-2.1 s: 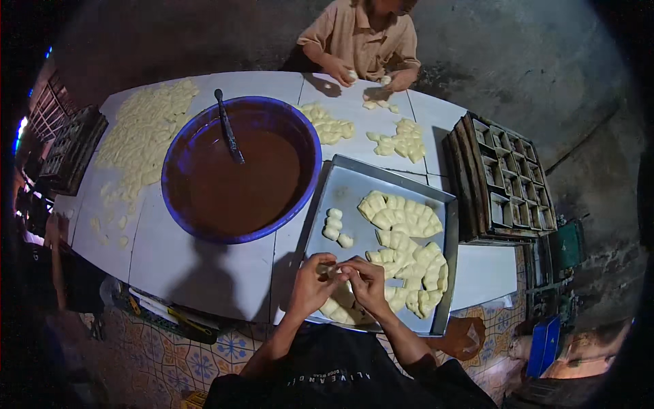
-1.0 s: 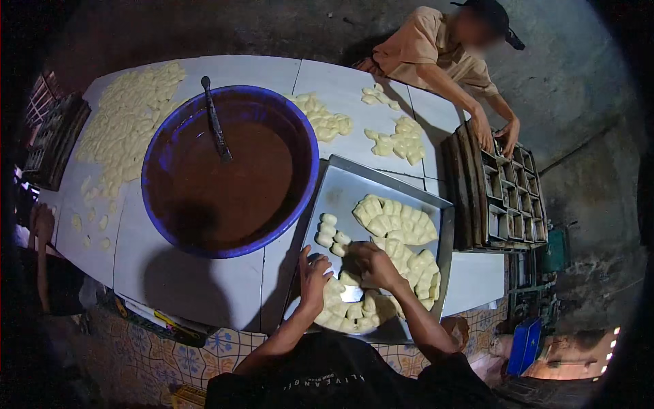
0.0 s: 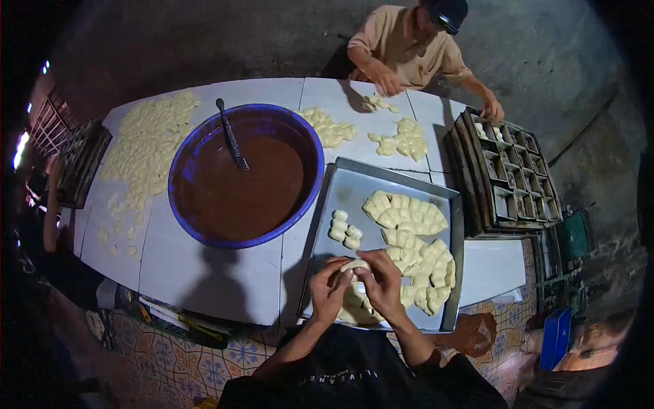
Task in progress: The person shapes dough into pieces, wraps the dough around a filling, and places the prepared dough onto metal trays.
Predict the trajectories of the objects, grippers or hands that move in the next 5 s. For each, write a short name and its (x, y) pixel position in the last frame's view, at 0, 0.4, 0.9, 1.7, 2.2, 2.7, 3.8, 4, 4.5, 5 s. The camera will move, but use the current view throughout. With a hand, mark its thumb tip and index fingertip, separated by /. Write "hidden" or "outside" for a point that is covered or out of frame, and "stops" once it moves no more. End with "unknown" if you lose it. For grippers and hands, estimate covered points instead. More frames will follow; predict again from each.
small filled dough roll: (355, 232) (355, 232) (355, 232) (355, 232) (355, 232) (355, 232) (398, 246) (494, 209) (503, 206) (503, 206)
small filled dough roll: (355, 266) (361, 271) (279, 221) (358, 264) (357, 273) (356, 223) (398, 252) (494, 213) (508, 206) (508, 206)
small filled dough roll: (352, 243) (352, 243) (352, 243) (352, 243) (352, 243) (352, 243) (394, 241) (491, 205) (498, 206) (498, 206)
left hand: (352, 271)/(349, 255) (311, 268)/(346, 263) (283, 189)/(280, 214) (355, 271)/(354, 255) (356, 269)/(351, 261) (319, 265)/(317, 254) (314, 257)/(313, 251) (311, 258)/(309, 253) (305, 278)/(294, 265) (310, 277)/(300, 268)
right hand: (357, 266)/(355, 256) (345, 291)/(343, 245) (342, 263)/(362, 222) (362, 262)/(363, 253) (362, 263)/(369, 240) (363, 227)/(355, 213) (400, 242)/(395, 225) (487, 207)/(488, 199) (463, 210)/(468, 193) (335, 239)/(333, 229)

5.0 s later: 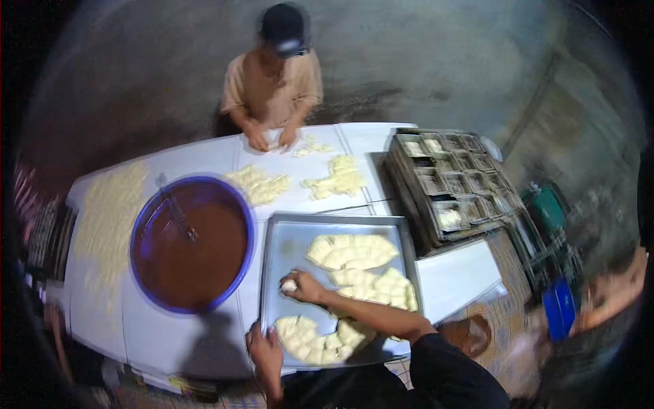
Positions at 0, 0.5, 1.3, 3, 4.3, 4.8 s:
row of three dough rolls: (289, 285) (483, 202) (469, 212) stops
small filled dough roll: hidden hidden (335, 307) (262, 278) (283, 314) (303, 320)
left hand: (271, 329)/(260, 322) (259, 325)/(254, 320) (262, 328)/(257, 324) (210, 281)/(258, 266) (283, 316)/(281, 305) (305, 317)/(303, 315)
right hand: (288, 290)/(284, 280) (469, 202)/(486, 189) (344, 309)/(330, 303) (329, 276)/(316, 254) (294, 321)/(288, 303) (306, 320)/(303, 312)

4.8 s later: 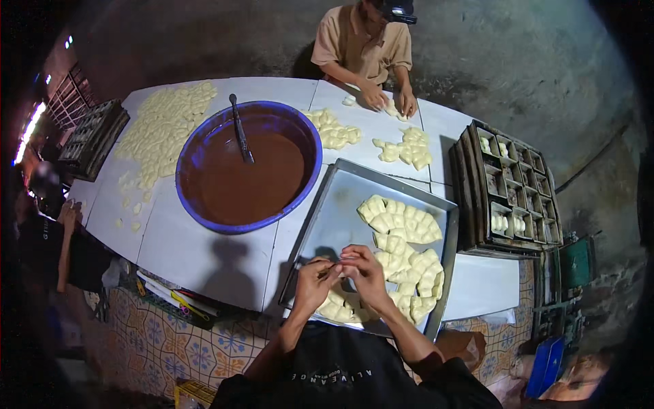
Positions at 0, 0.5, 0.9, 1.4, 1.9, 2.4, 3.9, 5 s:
small filled dough roll: (339, 268) (332, 274) (344, 236) stops
small filled dough roll: hidden hidden (369, 267) (371, 232) (350, 259) (354, 241) (345, 271) (344, 227)
left hand: (340, 266)/(338, 264) (339, 275)/(323, 249) (297, 265)/(294, 254) (320, 253)/(335, 250) (339, 261)/(334, 245) (291, 238)/(342, 229) (341, 263)/(338, 262) (322, 260)/(319, 244)
right hand: (341, 269)/(340, 261) (335, 273)/(330, 259) (366, 255)/(360, 241) (354, 253)/(360, 226) (343, 263)/(343, 249) (350, 262)/(337, 226) (342, 269)/(341, 257) (347, 231)/(342, 219)

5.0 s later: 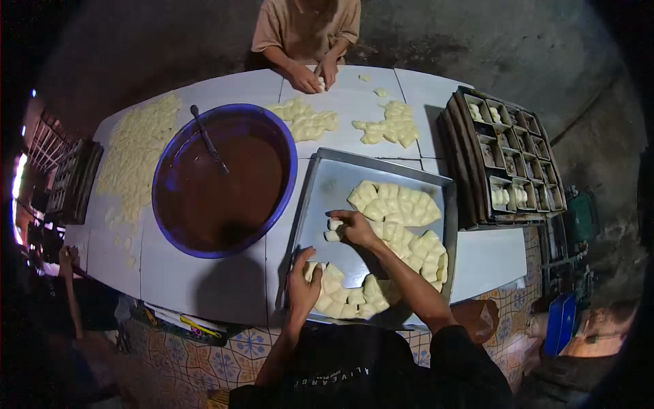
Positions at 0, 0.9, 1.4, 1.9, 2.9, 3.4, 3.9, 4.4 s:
small filled dough roll: hidden (336, 278) (329, 269) (339, 273) (332, 244) (339, 266) (339, 274) (332, 214)
left hand: (317, 264)/(311, 248) (324, 287)/(319, 262) (327, 261)/(328, 240) (334, 275)/(334, 268) (272, 220)/(322, 228) (336, 266)/(337, 262) (341, 272)/(334, 260) (294, 269)/(290, 256)
right hand: (340, 225)/(332, 213) (340, 269)/(341, 263) (345, 276)/(348, 253) (341, 268)/(333, 254) (340, 246)/(324, 242) (344, 265)/(343, 253) (341, 270)/(336, 253) (340, 217)/(328, 204)

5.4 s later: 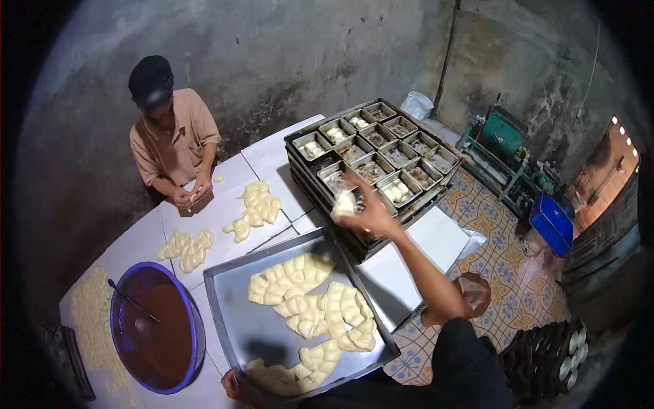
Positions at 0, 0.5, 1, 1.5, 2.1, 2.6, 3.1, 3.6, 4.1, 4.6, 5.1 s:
small filled dough roll: (341, 214) (368, 177) stops
small filled dough roll: (344, 206) (374, 173) stops
small filled dough roll: (347, 198) (380, 169) stops
small filled dough roll: hidden hidden (305, 357) (251, 369) (180, 341) (235, 361) (260, 362) (275, 368) (276, 368) (255, 338) hidden
left hand: (236, 370)/(237, 367) (256, 375)/(255, 372) (266, 379)/(262, 374) (251, 368)/(252, 365) (169, 324)/(181, 328) (195, 358)/(226, 352) (263, 372)/(254, 359) (273, 363)/(274, 364) (270, 368)/(261, 359) (281, 380)/(265, 371) (285, 371)/(266, 362)
right hand: (338, 219)/(345, 179) (363, 205)/(366, 190) (302, 353)/(294, 351) (242, 362)/(236, 358) (233, 354)/(226, 324) (246, 355)/(240, 355) (270, 362)/(263, 360) (276, 366)/(269, 363) (274, 363)/(265, 354) (266, 342)/(253, 338) (253, 339)/(253, 335)

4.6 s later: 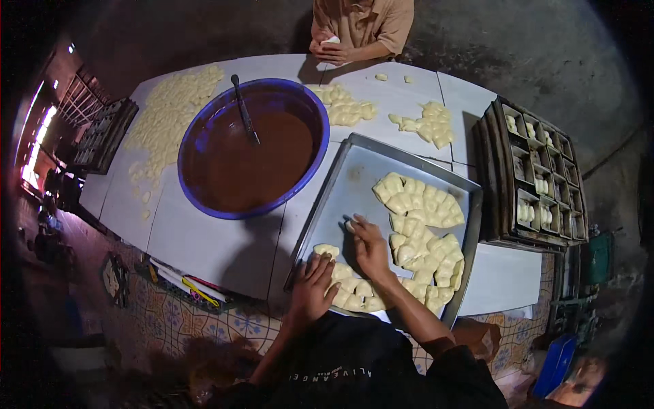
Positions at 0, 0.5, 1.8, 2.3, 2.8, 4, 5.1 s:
soft piece of dough: hidden (358, 238) hidden hidden (329, 236) (363, 235) (344, 237)
curved strip of dough portions: (352, 291) (352, 291) (374, 294) (354, 298) stops
left hand: (338, 281)/(331, 262) (348, 276)/(337, 254) (331, 260)/(330, 251) (335, 283)/(331, 271) (336, 285)/(330, 267) (306, 232)/(352, 222) (347, 246)/(346, 228)
right hand: (356, 238)/(349, 224) (372, 227)/(376, 223) (435, 275)/(439, 262) (346, 265)/(343, 246) (335, 231)/(334, 223) (351, 259)/(349, 212) (353, 252)/(351, 243)

